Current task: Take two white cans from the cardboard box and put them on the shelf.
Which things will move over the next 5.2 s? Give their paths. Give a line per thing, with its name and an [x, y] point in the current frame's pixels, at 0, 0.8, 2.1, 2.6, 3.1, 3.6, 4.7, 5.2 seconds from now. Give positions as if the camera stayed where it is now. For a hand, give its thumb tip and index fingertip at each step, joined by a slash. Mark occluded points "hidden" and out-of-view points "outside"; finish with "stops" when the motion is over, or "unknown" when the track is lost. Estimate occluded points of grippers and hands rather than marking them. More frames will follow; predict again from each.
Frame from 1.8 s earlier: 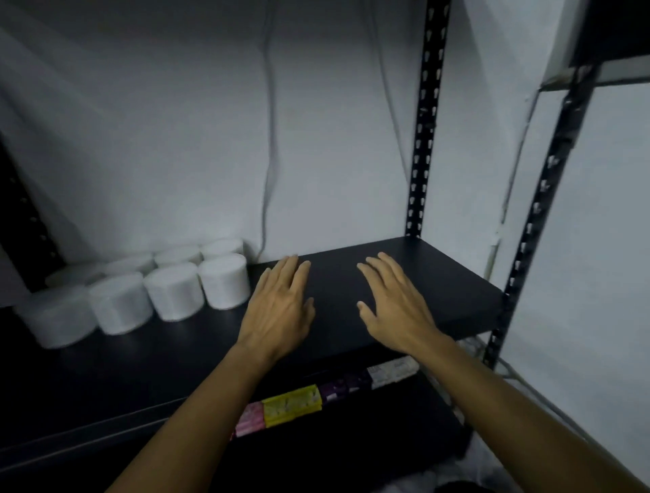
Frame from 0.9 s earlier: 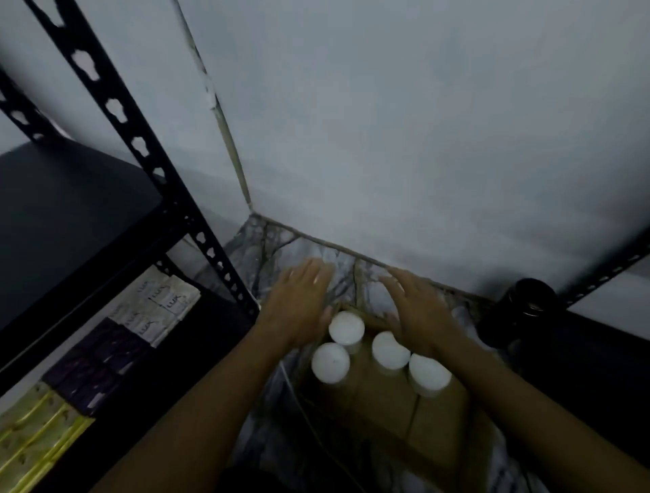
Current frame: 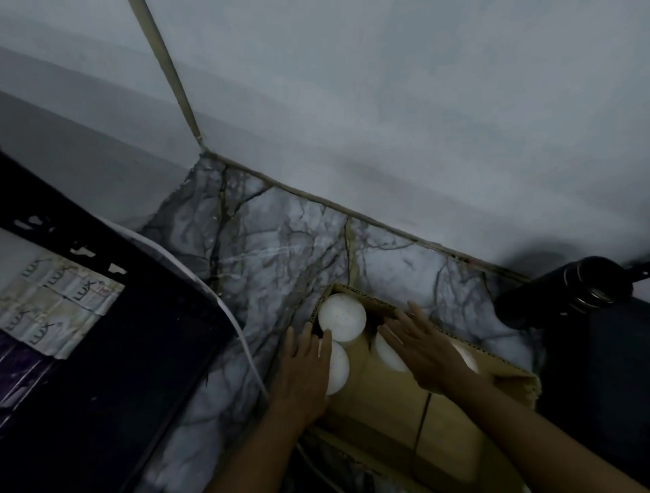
white cylindrical can: [334, 368] [329, 352] hidden hidden hidden hidden hidden hidden
left hand: [331, 386]/[325, 323] [337, 387]/[316, 301] unknown
right hand: [424, 369]/[397, 330] [416, 359]/[377, 283] unknown

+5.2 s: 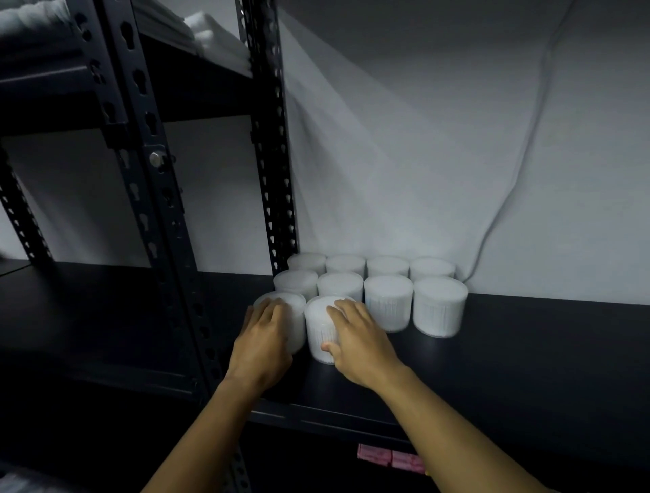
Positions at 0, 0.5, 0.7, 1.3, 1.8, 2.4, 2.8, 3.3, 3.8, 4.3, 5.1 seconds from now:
left hand: [283, 340]/[287, 307] [281, 342]/[286, 305] [282, 343]/[287, 301] [344, 341]/[344, 287] outside unknown
right hand: [320, 340]/[328, 302] [320, 339]/[329, 297] [321, 338]/[329, 299] [397, 351]/[406, 300] outside unknown

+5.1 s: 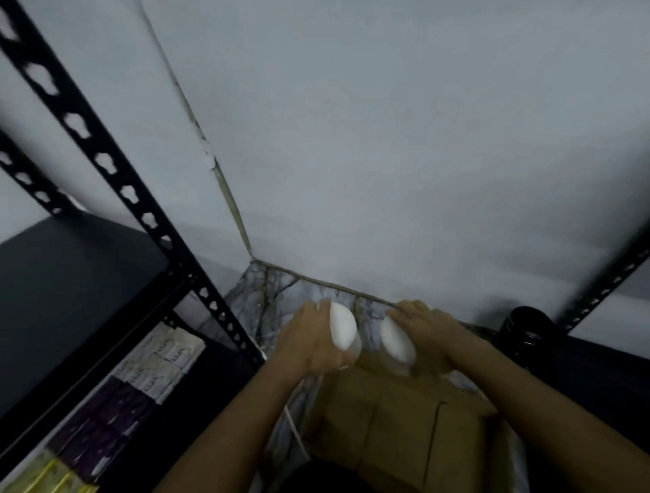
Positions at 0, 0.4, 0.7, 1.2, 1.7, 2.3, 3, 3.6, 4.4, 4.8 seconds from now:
white cylindrical can: [343, 331] [191, 338] outside hidden hidden hidden hidden hidden hidden hidden
white cylindrical can: [397, 345] [280, 309] [70, 344] outside outside outside outside outside outside outside
left hand: [358, 354]/[329, 299] [209, 351]/[163, 292] outside unknown
right hand: [400, 365]/[383, 304] [288, 343]/[243, 266] [52, 385]/outside outside unknown

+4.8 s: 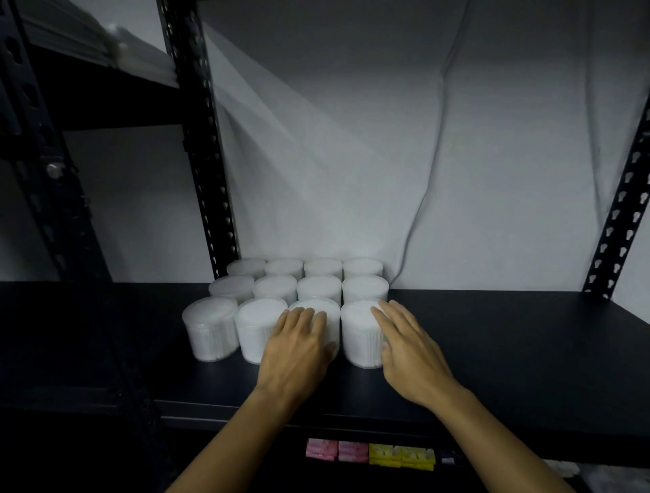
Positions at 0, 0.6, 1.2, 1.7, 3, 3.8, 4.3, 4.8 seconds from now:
white cylindrical can: [316, 330] [333, 336] [342, 336] [361, 344] [394, 359] stops
white cylindrical can: [366, 332] [388, 338] [398, 343] [415, 351] [452, 361] stops
left hand: [335, 349]/[322, 327] [318, 345]/[329, 329] [366, 327]/[336, 319] [370, 348]/[355, 340] [389, 363]/[385, 323] [392, 361]/[385, 326] [390, 364]/[382, 324] [390, 364]/[386, 320]
right hand: [389, 341]/[375, 302] [394, 347]/[394, 332] [418, 350]/[403, 316] [426, 361]/[424, 322] [455, 384]/[464, 333] [479, 373]/[469, 338] stops

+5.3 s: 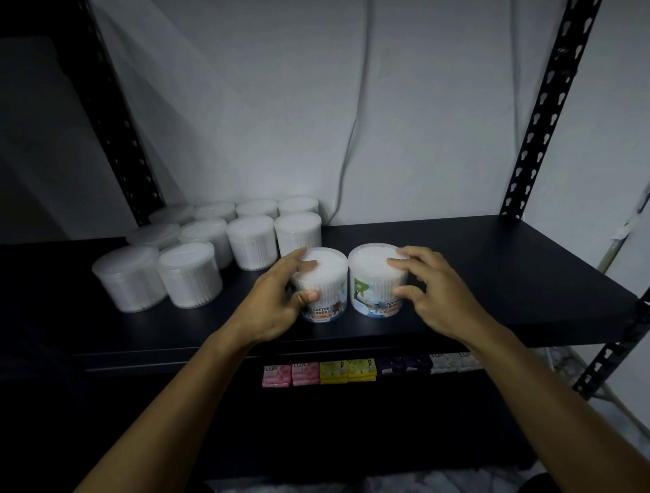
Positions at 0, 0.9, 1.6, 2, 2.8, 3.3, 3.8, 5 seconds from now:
white cylindrical can: [322, 285] [321, 283] [323, 283] [322, 284] [324, 284] [323, 283] [356, 271] [460, 208]
white cylindrical can: [377, 280] [377, 280] [377, 280] [376, 280] [378, 280] [377, 280] [409, 268] [496, 206]
left hand: [315, 292]/[309, 251] [324, 304]/[315, 252] [325, 304]/[315, 262] [323, 308]/[306, 261] [322, 306]/[311, 269] [321, 306]/[311, 268] [357, 289]/[347, 254] [461, 215]/[454, 193]
right hand: [398, 287]/[389, 260] [394, 296]/[396, 245] [372, 299]/[375, 261] [382, 298]/[391, 250] [380, 298]/[390, 257] [381, 297]/[387, 260] [412, 283]/[415, 247] [499, 214]/[502, 191]

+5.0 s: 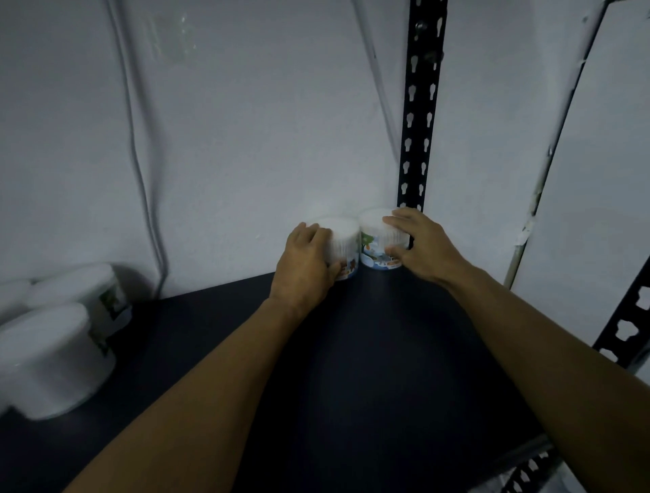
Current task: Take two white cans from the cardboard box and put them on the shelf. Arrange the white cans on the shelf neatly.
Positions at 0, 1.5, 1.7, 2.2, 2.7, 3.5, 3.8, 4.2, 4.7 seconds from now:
white cylindrical can: [51, 361] [51, 361] [51, 361] [51, 361] [51, 361] [46, 373] [65, 404] [105, 468] [120, 477]
left hand: [339, 260]/[326, 230] [343, 258]/[329, 226] [344, 260]/[328, 225] [306, 265]/[279, 212] outside outside outside outside outside
right hand: [388, 249]/[387, 218] [389, 244]/[387, 210] [389, 243]/[388, 209] [372, 246]/[371, 203] [121, 316]/[114, 257] outside/[22, 332] [4, 451]/[31, 366] outside/[55, 432] outside/[76, 417]

